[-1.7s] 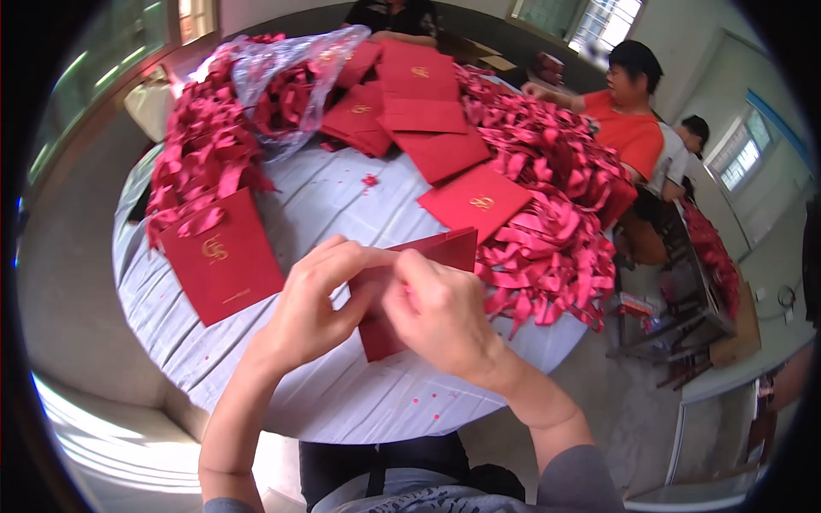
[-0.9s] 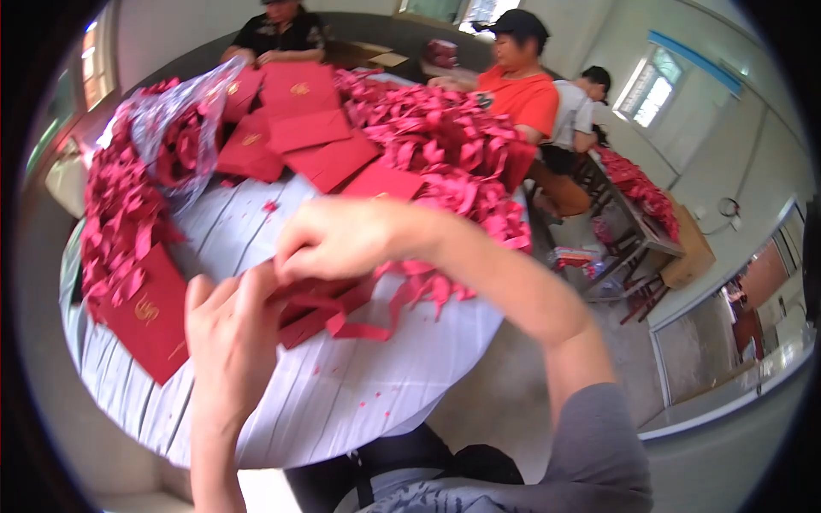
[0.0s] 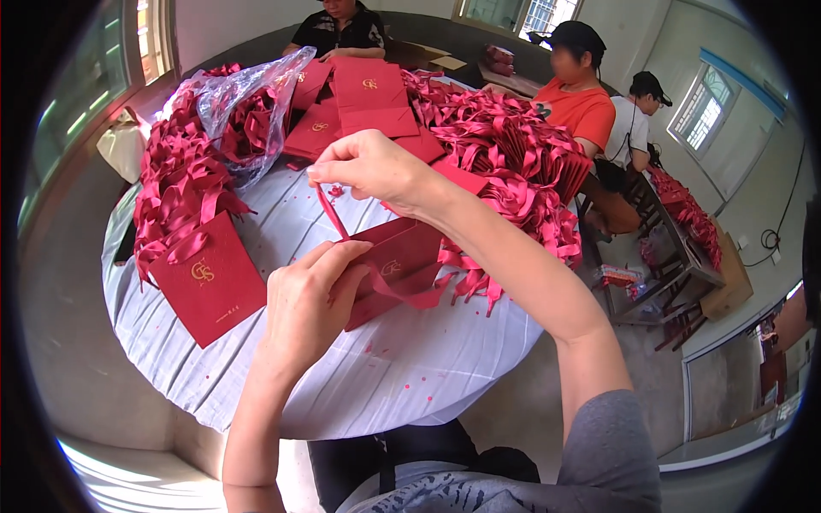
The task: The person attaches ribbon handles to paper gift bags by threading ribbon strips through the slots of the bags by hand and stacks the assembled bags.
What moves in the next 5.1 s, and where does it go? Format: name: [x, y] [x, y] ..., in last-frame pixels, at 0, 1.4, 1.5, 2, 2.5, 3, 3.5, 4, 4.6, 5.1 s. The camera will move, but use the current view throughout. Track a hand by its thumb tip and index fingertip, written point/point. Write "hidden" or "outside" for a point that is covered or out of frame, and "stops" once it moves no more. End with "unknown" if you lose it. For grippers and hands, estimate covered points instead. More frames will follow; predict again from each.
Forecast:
red paper gift bag: [391, 272] [380, 263] [384, 259] [383, 258] [389, 266] [389, 275] [400, 273] [409, 278] [398, 298] [401, 288]
pink satin ribbon strip: [385, 285] [425, 274] [427, 276] [448, 261] [405, 331] [388, 346] [388, 343] [402, 333] [414, 330] [415, 331]
left hand: [360, 273]/[364, 251] [345, 250]/[352, 232] [348, 249]/[363, 226] [365, 232]/[367, 215] [375, 242]/[376, 231] [379, 251]/[385, 237] [385, 263]/[403, 243] [392, 264]/[414, 237] [377, 274]/[380, 251] [380, 276]/[390, 259]
right hand: [308, 175]/[312, 184] [488, 289]/[488, 281] [497, 287]/[497, 276] [548, 264]/[537, 246] [416, 257]/[411, 253] [410, 256]/[414, 265] [417, 259]/[421, 264] [424, 257]/[436, 240] [402, 277]/[397, 266] [405, 265]/[400, 266]

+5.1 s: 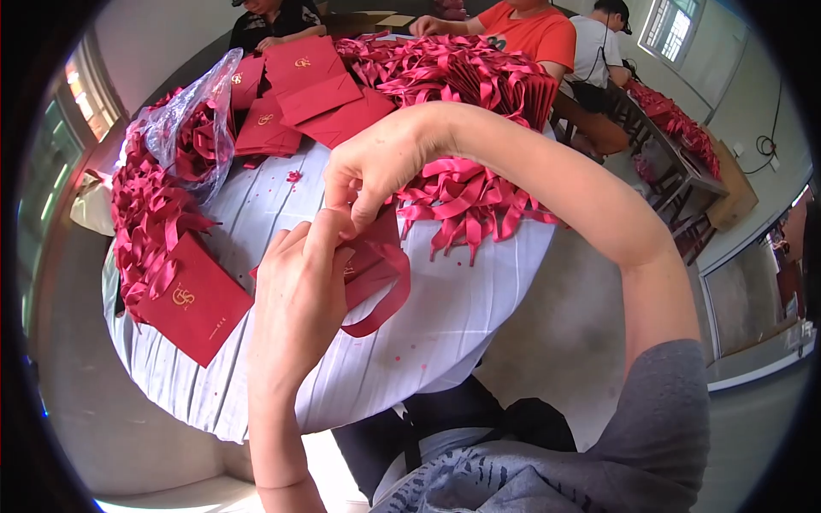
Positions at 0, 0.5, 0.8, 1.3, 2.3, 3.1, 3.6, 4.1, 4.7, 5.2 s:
red paper gift bag: [359, 263] [366, 260] [360, 259] [359, 257] [369, 257] [350, 288] [355, 301] [364, 302] [343, 277] [290, 233]
pink satin ribbon strip: [391, 303] [355, 195] [344, 205] [368, 191] [385, 190] [353, 206] [334, 257] [340, 249] [306, 242] [261, 193]
left hand: [336, 256]/[340, 235] [345, 254]/[343, 239] [340, 259]/[343, 240] [368, 262]/[344, 241] [356, 251]/[347, 240] [239, 255]/[237, 274] [294, 232]/[302, 241] [295, 240]/[293, 243] [263, 228]/[262, 232] [243, 209]/[286, 217]
right hand: [363, 236]/[361, 239] [357, 106]/[344, 117] [359, 193]/[335, 219] [348, 219]/[339, 209] [354, 214]/[344, 214] [345, 200]/[337, 199] [345, 221]/[336, 217] [344, 224]/[344, 229] [333, 183]/[325, 219] [322, 242]/[304, 209]

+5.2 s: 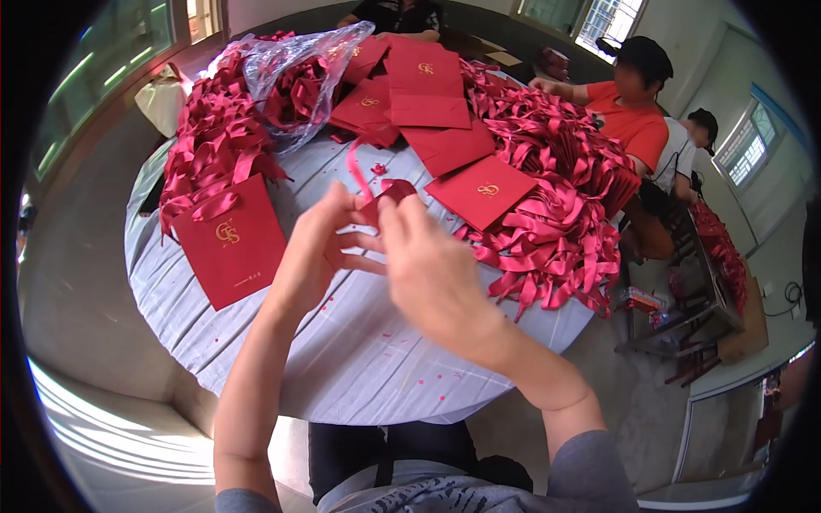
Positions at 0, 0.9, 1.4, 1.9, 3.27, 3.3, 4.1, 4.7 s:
red paper gift bag: [372, 224] [379, 251] [384, 248] [383, 238] [375, 225] [387, 226] [366, 234] [376, 258]
pink satin ribbon strip: [359, 173] [351, 191] [354, 192] [347, 194] [395, 160] [408, 162] [379, 158] [352, 194]
pink satin ribbon strip: hidden hidden hidden hidden [435, 300] [444, 304] [472, 288] [408, 231]
left hand: [338, 181]/[372, 207] [344, 213]/[330, 193] [352, 230]/[365, 214] [337, 230]/[334, 220] [337, 207]/[337, 193] [342, 208]/[342, 193] [317, 205]/[320, 195] [341, 212]/[354, 209]
right hand: [398, 245]/[395, 208] [410, 226]/[419, 208] [393, 226]/[411, 213] [447, 193]/[458, 182] [444, 277]/[448, 277] [449, 284]/[453, 281] [460, 198]/[460, 202] [377, 227]/[389, 218]

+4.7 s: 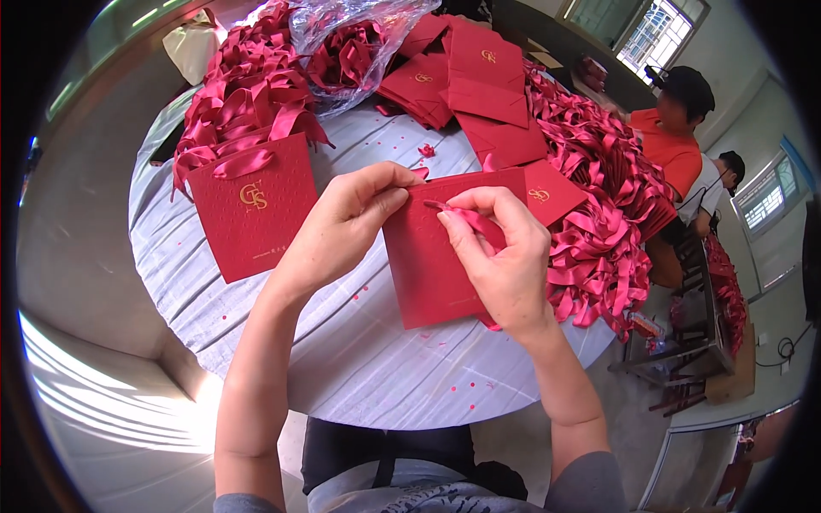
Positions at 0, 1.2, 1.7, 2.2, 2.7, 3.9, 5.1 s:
red paper gift bag: [436, 250] [464, 211] [481, 207] [491, 197] [500, 195] [483, 254] [461, 232]
pink satin ribbon strip: [421, 173] [432, 166] [435, 177] [431, 182] [442, 182] [458, 186] [417, 173]
pink satin ribbon strip: [480, 227] [486, 249] [472, 260] [521, 305] [492, 271] [490, 277] [459, 264]
left hand: [407, 192]/[419, 190] [426, 220]/[440, 193] [433, 233]/[454, 205] [417, 236]/[448, 207] [434, 233]/[460, 202] [452, 248]/[463, 225] [425, 216]/[431, 199]
right hand: [445, 216]/[461, 209] [459, 227]/[475, 227] [457, 232]/[470, 230] [448, 237]/[465, 232] [448, 222]/[468, 220] [470, 218]/[473, 227] [486, 115]/[494, 134]

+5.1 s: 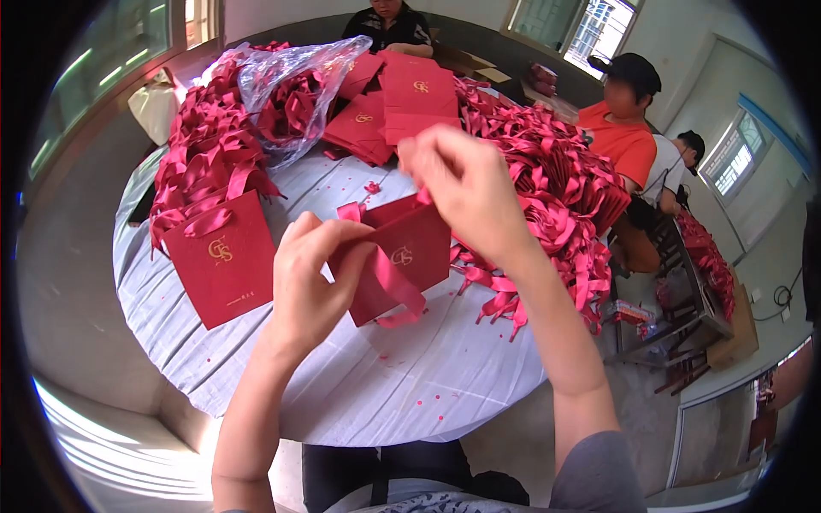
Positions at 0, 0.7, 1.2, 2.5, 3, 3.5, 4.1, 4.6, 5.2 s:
red paper gift bag: [398, 259] [379, 287] [376, 289] [419, 243] [430, 252] [420, 251] [410, 270] [412, 269] [419, 265]
pink satin ribbon strip: [350, 213] [395, 214] hidden [452, 165] [460, 179] hidden hidden hidden hidden
pink satin ribbon strip: [400, 289] [398, 234] [400, 224] [397, 242] [439, 271] [433, 271] [436, 290] [431, 295] [430, 188]
left hand: [364, 250]/[365, 234] [332, 241]/[331, 235] [365, 230]/[366, 226] [427, 195]/[433, 181] [434, 211]/[444, 194] [419, 213]/[432, 203] [405, 244]/[410, 228] [408, 247]/[407, 234] [411, 244]/[408, 236]
right hand: [399, 151]/[414, 166] [455, 228]/[450, 224] [447, 192]/[433, 194] [445, 213]/[444, 232] [454, 219]/[462, 252] [436, 217]/[437, 236] [425, 224]/[433, 225] [417, 226]/[419, 234] [456, 117]/[444, 128]

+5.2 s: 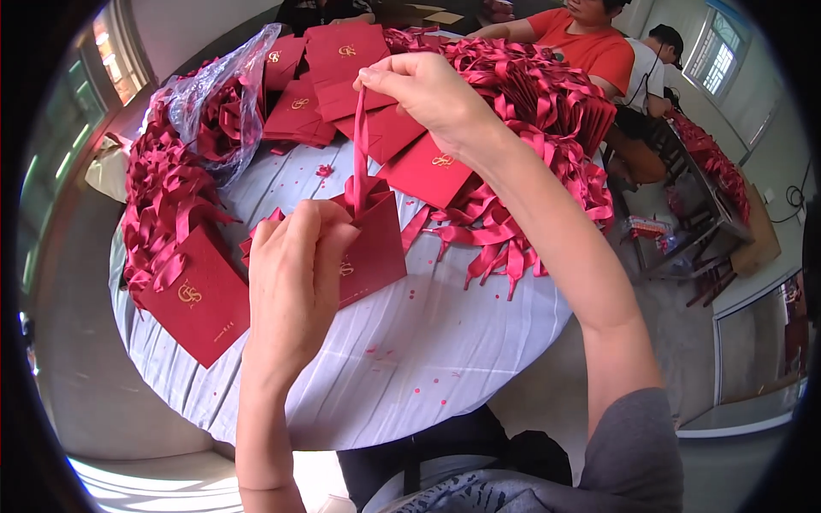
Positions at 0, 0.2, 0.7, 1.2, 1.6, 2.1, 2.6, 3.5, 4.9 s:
red paper gift bag: [359, 254] [354, 257] [351, 255] [350, 253] [367, 264] [369, 263] [362, 266] [367, 277] [379, 294]
pink satin ribbon strip: [361, 160] [354, 183] [355, 177] [354, 191] [345, 198] [391, 221] [342, 191] [345, 186] [392, 183]
left hand: [343, 233]/[336, 227] [345, 246]/[336, 228] [346, 252]/[340, 227] [351, 244]/[347, 245] [354, 233]/[350, 229] [348, 233]/[358, 215] [348, 228]/[350, 216] [335, 217]/[283, 144] [368, 236]/[375, 210]
right hand: [362, 75]/[357, 90] [358, 144]/[336, 153] [361, 199]/[351, 189] [344, 161]/[359, 166] [344, 204]/[343, 189] [379, 177]/[365, 171] [370, 175]/[334, 170] [359, 212]/[340, 187] [381, 131]/[373, 149]

